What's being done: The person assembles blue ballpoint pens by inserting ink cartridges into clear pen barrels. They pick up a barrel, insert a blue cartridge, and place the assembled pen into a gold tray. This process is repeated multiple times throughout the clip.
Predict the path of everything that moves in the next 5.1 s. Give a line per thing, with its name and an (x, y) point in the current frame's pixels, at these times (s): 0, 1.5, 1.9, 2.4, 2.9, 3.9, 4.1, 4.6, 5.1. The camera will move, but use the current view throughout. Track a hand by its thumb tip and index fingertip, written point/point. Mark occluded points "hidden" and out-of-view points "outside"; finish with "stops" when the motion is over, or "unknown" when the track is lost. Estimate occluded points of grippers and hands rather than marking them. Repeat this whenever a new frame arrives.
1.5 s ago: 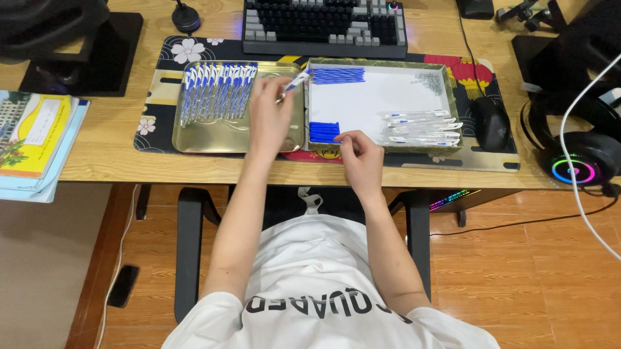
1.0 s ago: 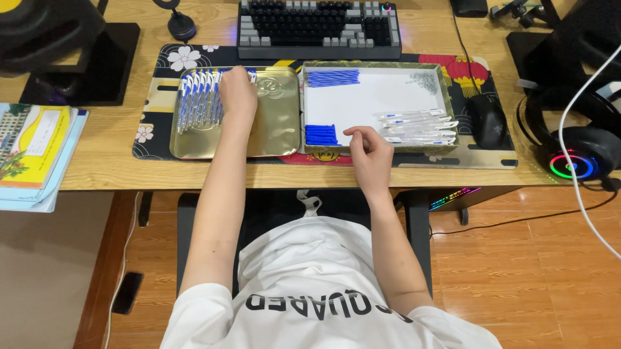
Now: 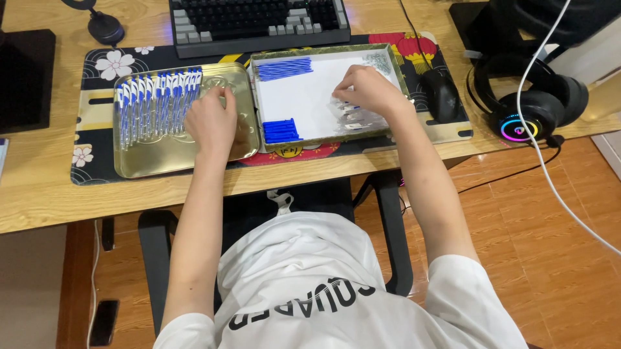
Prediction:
clear pen barrel with white clip: hidden (262, 127) (260, 127) (264, 130) (278, 139) (274, 132) (266, 122) (270, 114) (266, 117)
left hand: (229, 92)/(228, 98) (263, 113)/(266, 104) (260, 113)/(266, 104) (265, 117)/(275, 106) (282, 127)/(290, 118) (274, 123)/(277, 109) (277, 127)/(272, 108) (273, 119)/(278, 106) (269, 123)/(272, 110)
right hand: (337, 94)/(337, 94) (347, 78)/(343, 76) (348, 91)/(349, 88) (355, 63)/(365, 67) (372, 63)/(370, 61) (367, 62)/(363, 55) (365, 61)/(360, 55) (296, 108)/(293, 102) (285, 110)/(284, 105)

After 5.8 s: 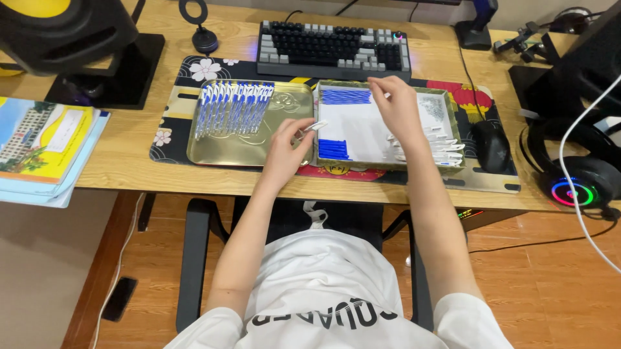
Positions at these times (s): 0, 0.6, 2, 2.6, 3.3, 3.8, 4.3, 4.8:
thin blue ink cartridge: hidden hidden hidden hidden (376, 114) (385, 103) (374, 104) (344, 117)
right hand: (371, 86)/(366, 79) (349, 100)/(349, 96) (341, 96)/(342, 96) (353, 97)/(346, 88) (365, 118)/(360, 115) (378, 106)/(378, 101) (364, 107)/(364, 101) (335, 121)/(329, 116)

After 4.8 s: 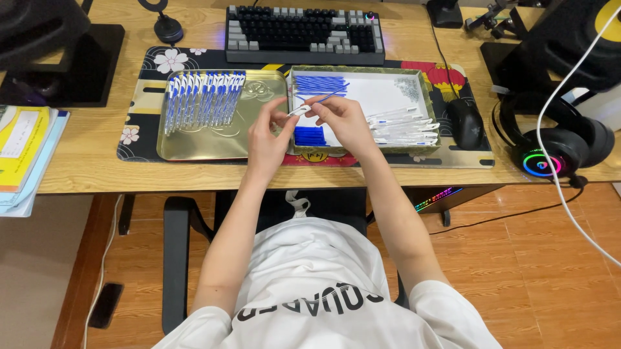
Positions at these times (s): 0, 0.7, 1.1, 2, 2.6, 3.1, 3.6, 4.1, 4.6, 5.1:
blue pen plunger: hidden hidden hidden (331, 99) (320, 105) (317, 104) (314, 103) (310, 103) (304, 109) hidden
left hand: (298, 118)/(286, 101) (296, 117)/(286, 102) (295, 117)/(287, 106) (294, 119)/(292, 111) (293, 119)/(290, 112) (294, 122)/(293, 115) (292, 121)/(291, 114) (290, 120)/(290, 113) (291, 119)/(291, 114) (295, 121)/(288, 108)
right hand: (313, 104)/(306, 101) (322, 127)/(322, 125) (325, 128)/(326, 127) (343, 89)/(345, 85) (331, 94)/(333, 89) (329, 93)/(330, 89) (323, 92)/(325, 87) (321, 94)/(322, 91) (308, 105)/(310, 101) (308, 109)/(308, 108)

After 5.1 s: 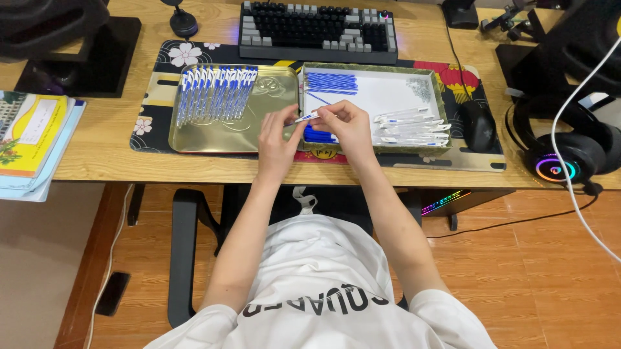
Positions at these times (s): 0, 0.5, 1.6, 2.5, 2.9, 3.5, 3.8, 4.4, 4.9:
clear pen barrel with white clip: (300, 119) (297, 120) (305, 118) (306, 116) (302, 117) (313, 116) (306, 117) (261, 75) (196, 69)
left hand: (305, 122)/(299, 109) (305, 122)/(296, 106) (311, 121)/(304, 105) (311, 119)/(303, 106) (312, 120)/(304, 105) (314, 120)/(308, 113) (312, 118)/(306, 107) (264, 85)/(261, 74) (197, 79)/(193, 73)
right hand: (319, 110)/(319, 109) (317, 142)/(319, 112) (319, 146)/(328, 109) (326, 144)/(332, 109) (326, 143)/(325, 111) (331, 141)/(335, 110) (329, 141)/(326, 112) (335, 138)/(336, 114) (332, 142)/(327, 124)

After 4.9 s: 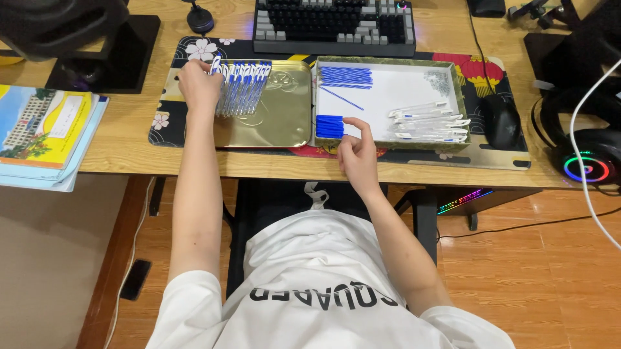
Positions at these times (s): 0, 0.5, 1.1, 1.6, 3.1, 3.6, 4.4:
clear pen barrel with white clip: (213, 68) (225, 64) hidden hidden hidden hidden hidden
clear pen barrel with white clip: hidden hidden hidden hidden (295, 52) (282, 55) (310, 70)
left hand: (213, 77)/(210, 72) (227, 70)/(223, 73) (224, 66)/(230, 70) (316, 105)/(317, 103) (293, 83)/(287, 81) (294, 86)/(281, 61) (309, 100)/(310, 73)
right hand: (345, 141)/(340, 123) (344, 140)/(339, 125) (344, 137)/(338, 126) (405, 101)/(401, 98) (444, 88)/(439, 98) (439, 85)/(438, 88) (444, 80)/(439, 74)

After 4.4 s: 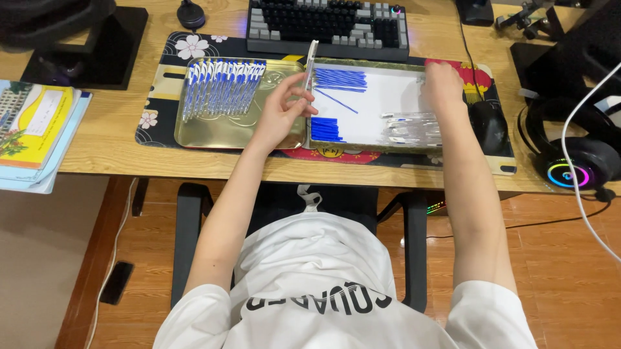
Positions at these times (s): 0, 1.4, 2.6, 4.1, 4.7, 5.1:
thin blue ink cartridge: (337, 101) (337, 101) (337, 101) (338, 95) (367, 85) (394, 58)
clear pen barrel with white clip: (309, 70) (324, 104) (323, 99) (325, 96) (318, 96) (319, 96)
left hand: (307, 100)/(308, 74) (318, 112)/(318, 105) (314, 108)/(315, 102) stops
right hand: (435, 84)/(431, 78) (370, 81)/(371, 77) (356, 90)/(356, 89) (346, 99)/(349, 102) (366, 80)/(364, 68) (389, 61)/(390, 52)

